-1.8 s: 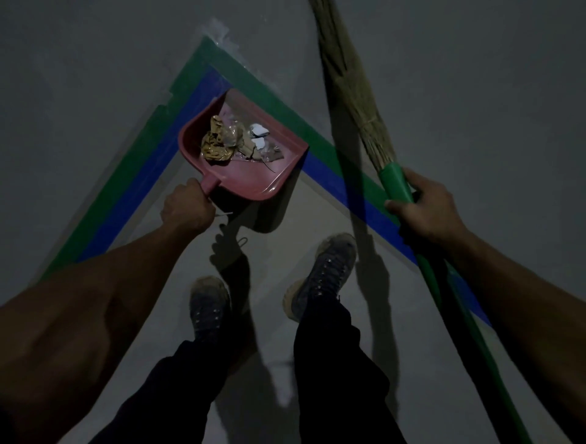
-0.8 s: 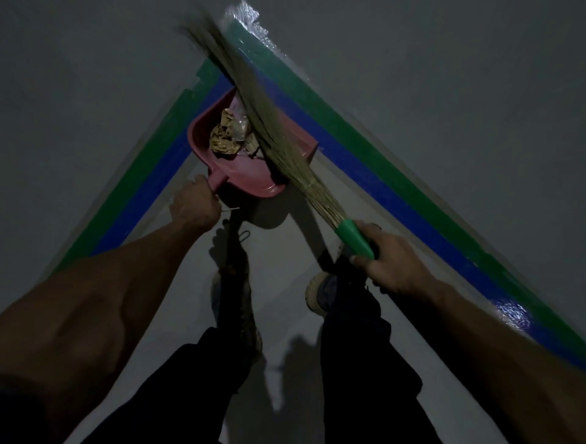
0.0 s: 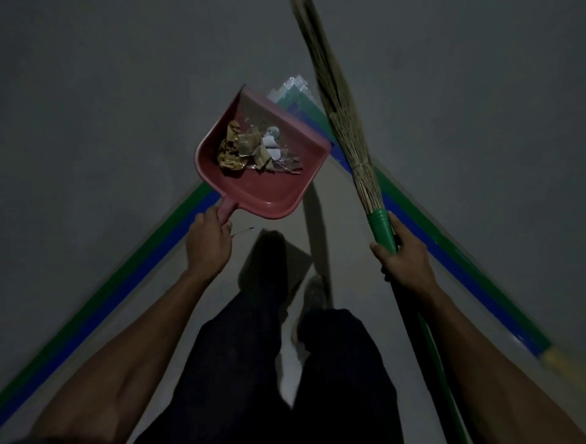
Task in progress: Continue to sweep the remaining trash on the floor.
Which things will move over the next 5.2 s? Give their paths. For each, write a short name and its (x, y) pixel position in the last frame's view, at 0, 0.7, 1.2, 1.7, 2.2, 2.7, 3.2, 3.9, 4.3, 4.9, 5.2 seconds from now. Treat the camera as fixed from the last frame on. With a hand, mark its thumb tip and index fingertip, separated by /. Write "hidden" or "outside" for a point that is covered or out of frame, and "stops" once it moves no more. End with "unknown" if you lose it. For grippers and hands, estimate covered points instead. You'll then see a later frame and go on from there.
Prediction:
red plastic dustpan: (262, 157) outside outside outside outside outside outside outside outside outside outside
grass broom with green handle: (382, 229) outside outside outside outside outside outside outside outside outside outside
pile of paper and plastic scraps: (255, 149) outside outside outside outside outside outside outside outside stops
left hand: (225, 219)/(218, 214) outside outside outside outside outside outside outside outside outside outside
right hand: (372, 244)/(387, 209) outside outside outside outside outside outside outside outside outside outside

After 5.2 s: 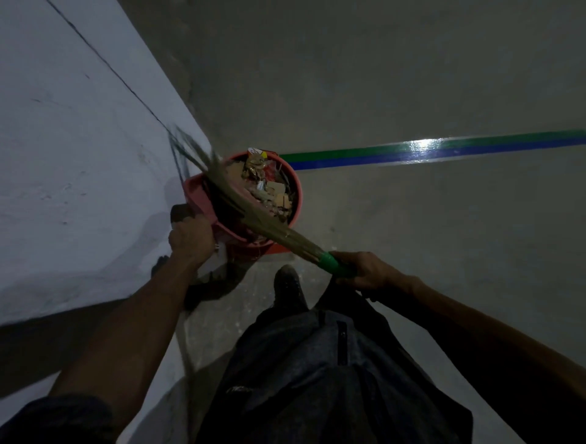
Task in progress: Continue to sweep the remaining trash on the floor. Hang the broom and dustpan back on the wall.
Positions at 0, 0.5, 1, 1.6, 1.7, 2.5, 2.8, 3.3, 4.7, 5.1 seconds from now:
red plastic dustpan: (215, 211) (226, 209) (252, 223) (252, 247) (252, 251) (290, 283) (320, 313) (370, 343) (433, 325) (416, 327)
grass broom with green handle: (330, 264) (353, 268) (386, 279) (395, 282) (396, 280) (391, 284) (378, 315) (411, 373) (482, 367) (446, 344)
left hand: (203, 234)/(199, 228) (208, 242)/(204, 241) (239, 260)/(228, 260) (246, 301)/(229, 292) (247, 308)/(231, 299) (295, 331)/(266, 315) (314, 340)/(291, 306) (352, 360)/(342, 351) (454, 336)/(420, 332) (434, 334)/(408, 333)
right hand: (338, 279)/(330, 250) (360, 285)/(351, 253) (394, 296)/(383, 265) (405, 299)/(392, 269) (405, 297)/(393, 267) (406, 315)/(393, 281) (403, 342)/(392, 321) (429, 397)/(424, 382) (530, 398)/(516, 371) (566, 417)/(566, 390)

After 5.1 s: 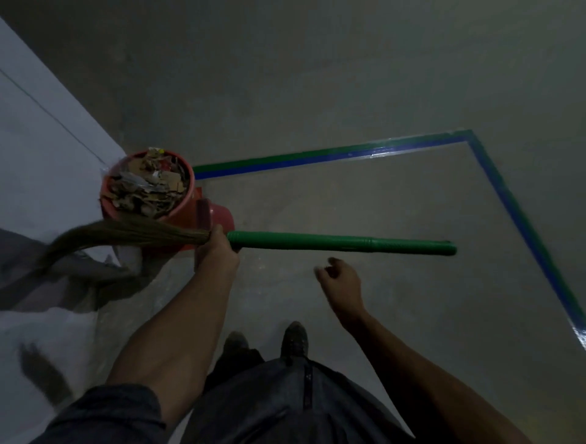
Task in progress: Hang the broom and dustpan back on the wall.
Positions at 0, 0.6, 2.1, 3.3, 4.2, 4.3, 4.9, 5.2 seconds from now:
red plastic dustpan: (214, 222) (203, 243) (74, 241) outside outside outside outside hidden
grass broom with green handle: (247, 239) (215, 249) (159, 257) (129, 303) (97, 326) (84, 333) outside outside
left hand: (223, 221)/(218, 234) (193, 233)/(197, 238) (3, 251)/(2, 260) outside unknown
right hand: (317, 266)/(331, 256) (348, 226)/(355, 229) (116, 232)/(107, 220) (23, 283)/(21, 272) outside outside outside unknown

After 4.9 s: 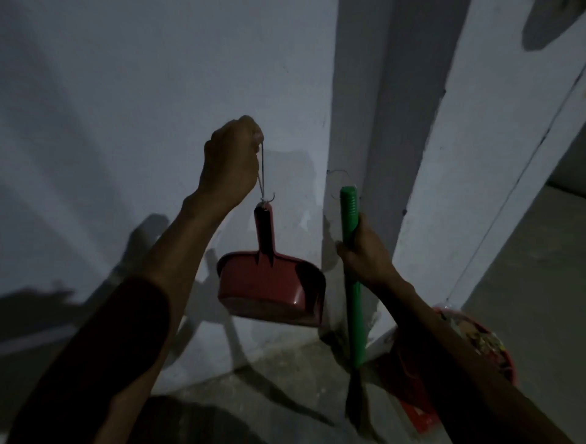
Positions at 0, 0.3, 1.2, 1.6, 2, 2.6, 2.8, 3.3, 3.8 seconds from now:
red plastic dustpan: (271, 287) (256, 233) (226, 143) (222, 137) (228, 131) (253, 132) (266, 122) (278, 101) (286, 108)
grass broom with green handle: (355, 330) (339, 246) (293, 118) (293, 129) (292, 139) outside stops
left hand: (239, 138)/(254, 142) (232, 85)/(235, 96) outside outside outside outside outside outside outside
right hand: (335, 242)/(344, 222) (311, 141)/(325, 112) outside outside (261, 16)/outside (233, 45)/(236, 56) (254, 32)/(257, 49) (273, 0)/(278, 18) (274, 18)/(276, 32)

